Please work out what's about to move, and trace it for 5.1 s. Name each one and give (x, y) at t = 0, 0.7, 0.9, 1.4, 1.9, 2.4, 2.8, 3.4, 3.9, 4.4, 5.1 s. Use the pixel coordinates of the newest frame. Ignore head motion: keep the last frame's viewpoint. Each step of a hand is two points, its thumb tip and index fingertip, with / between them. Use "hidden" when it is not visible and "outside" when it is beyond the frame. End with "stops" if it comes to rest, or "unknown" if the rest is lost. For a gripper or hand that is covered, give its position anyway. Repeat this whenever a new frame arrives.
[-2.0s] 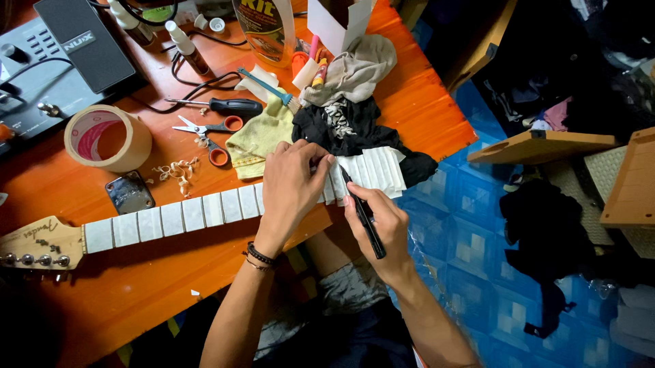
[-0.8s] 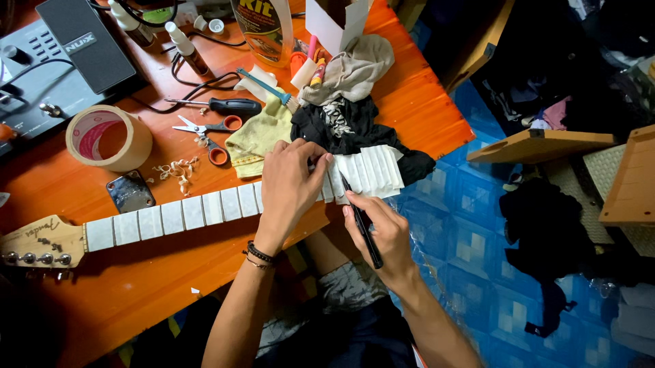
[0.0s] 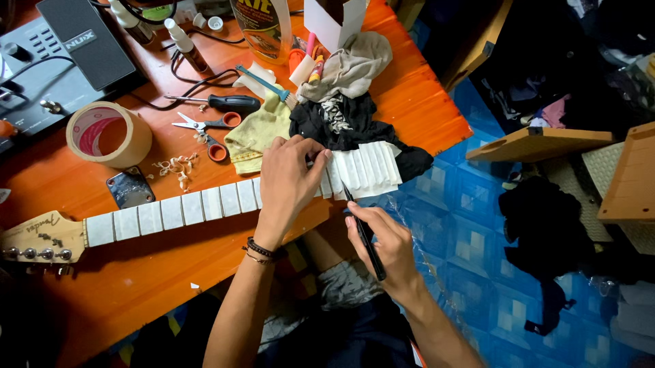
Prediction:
black craft knife: (363, 233) (362, 245) (363, 247) (365, 253) (377, 232) (355, 202) (352, 204) (350, 200) (349, 200) (347, 199) (345, 205)
right hand: (347, 217)/(344, 206) (347, 230)/(345, 219) (347, 231)/(344, 221) (348, 237)/(345, 228) (358, 214)/(356, 203) (339, 187)/(336, 177) (338, 192)/(335, 183) (335, 186)/(332, 177) (334, 186)/(332, 178) (335, 186)/(331, 175) (334, 189)/(329, 181)

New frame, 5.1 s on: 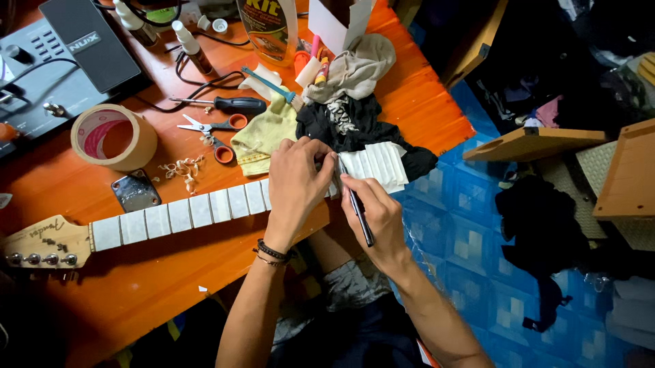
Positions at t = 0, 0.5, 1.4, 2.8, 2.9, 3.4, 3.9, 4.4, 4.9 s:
black craft knife: (355, 204) (354, 203) (369, 199) (359, 198) (359, 197) (357, 198) (360, 207) (355, 213) (354, 219)
right hand: (344, 189)/(339, 181) (344, 187)/(337, 180) (353, 182)/(351, 174) (344, 183)/(341, 175) (344, 184)/(342, 176) (344, 183)/(341, 176) (346, 193)/(343, 186) (345, 197)/(340, 192) (345, 201)/(340, 198)

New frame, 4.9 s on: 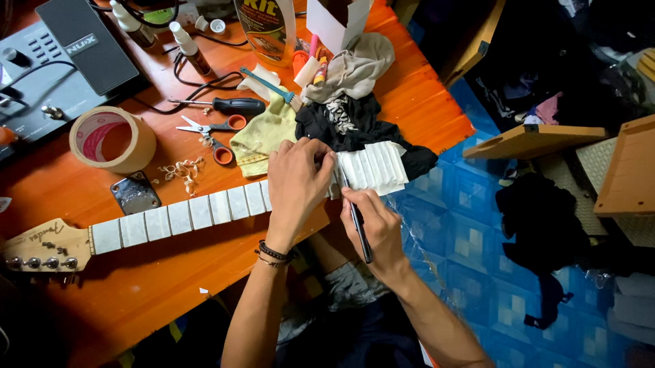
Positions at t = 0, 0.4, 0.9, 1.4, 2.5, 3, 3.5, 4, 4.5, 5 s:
black craft knife: (355, 219) (354, 220) (359, 229) (364, 242) (386, 243) (408, 127) (386, 110) (369, 111) (349, 109) (343, 110)
left hand: (331, 154)/(330, 160) (331, 154)/(330, 160) (332, 153)/(330, 161) (333, 154)/(330, 161) (333, 154)/(329, 161) (329, 153)/(329, 158) (327, 164)/(327, 152) (335, 180)/(327, 156) stops
right hand: (346, 201)/(341, 198) (346, 204)/(338, 200) (350, 214)/(341, 209) (355, 224)/(346, 218) (369, 226)/(367, 219) (380, 143)/(377, 131) (367, 134)/(366, 123) (354, 139)/(355, 132) (343, 140)/(345, 136) (340, 140)/(341, 137)

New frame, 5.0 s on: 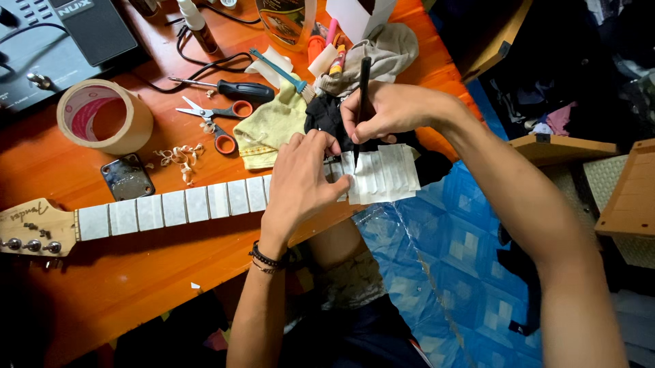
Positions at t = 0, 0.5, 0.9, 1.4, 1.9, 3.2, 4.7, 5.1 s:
black craft knife: (361, 109) (355, 99) (350, 97) (348, 101) (349, 97) (438, 126) (379, 155) (379, 153)
black cloth with white print: (338, 119) (338, 119) (338, 119) (338, 119) (338, 119) (338, 119) (338, 119) (362, 121)
left hand: (345, 183)/(334, 157) (346, 183)/(336, 157) (347, 184)/(335, 157) (346, 184)/(335, 158) (347, 184)/(334, 158) (341, 167)/(339, 159) (338, 170)/(345, 141) (342, 171)/(343, 130)
right hand: (355, 142)/(356, 139) (350, 128)/(349, 124) (348, 125)/(347, 123) (348, 130)/(346, 127) (347, 124)/(345, 123) (411, 125)/(401, 121) (371, 163)/(365, 161) (367, 163)/(363, 156)

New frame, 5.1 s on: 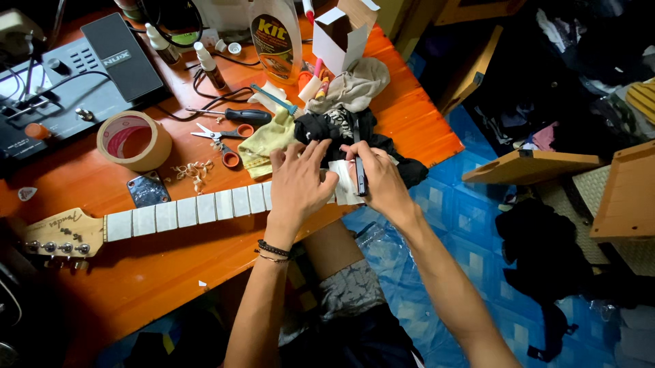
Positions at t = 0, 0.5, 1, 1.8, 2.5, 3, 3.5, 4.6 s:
black craft knife: (358, 156) (358, 148) (360, 146) (361, 144) (362, 144) (361, 144) (362, 145) (371, 146)
left hand: (329, 175)/(329, 143) (322, 159)/(327, 137) (324, 152)/(325, 110) (329, 166)/(330, 163) (328, 164)/(331, 166) (333, 165)/(333, 161) (330, 166)/(332, 167) (335, 166)/(333, 167)
right hand: (348, 165)/(345, 160) (352, 159)/(347, 149) (346, 155)/(351, 144) (345, 158)/(352, 142) (342, 160)/(351, 143) (342, 159)/(351, 141) (342, 161)/(351, 144) (342, 154)/(354, 140)

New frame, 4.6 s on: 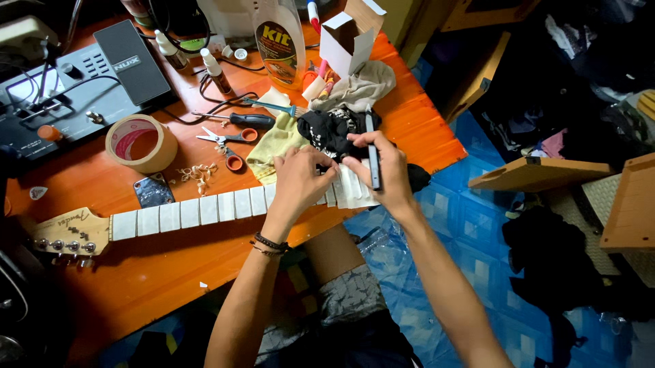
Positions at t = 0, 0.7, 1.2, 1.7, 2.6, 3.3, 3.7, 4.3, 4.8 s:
black craft knife: (372, 151) (368, 150) (368, 150) (371, 151) (369, 151) (368, 150) (369, 150) (370, 150) (398, 139)
thin strip of masking tape: hidden hidden (334, 199) (329, 203) (321, 210) (316, 205) (310, 200) (299, 217) hidden
left hand: (336, 170)/(334, 171) (335, 174)/(335, 173) (342, 207)/(344, 203) (344, 271)/(343, 274) (339, 203)/(321, 206) (331, 204)/(315, 203) (324, 211)/(314, 191) (327, 231)/(297, 193) (279, 281)/(276, 286)
right hand: (343, 158)/(356, 144) (343, 164)/(354, 146) (343, 163)/(355, 148) (346, 165)/(360, 149) (342, 165)/(355, 149) (342, 166)/(354, 149) (343, 165)/(354, 149) (343, 166)/(353, 148) (368, 145)/(378, 134)

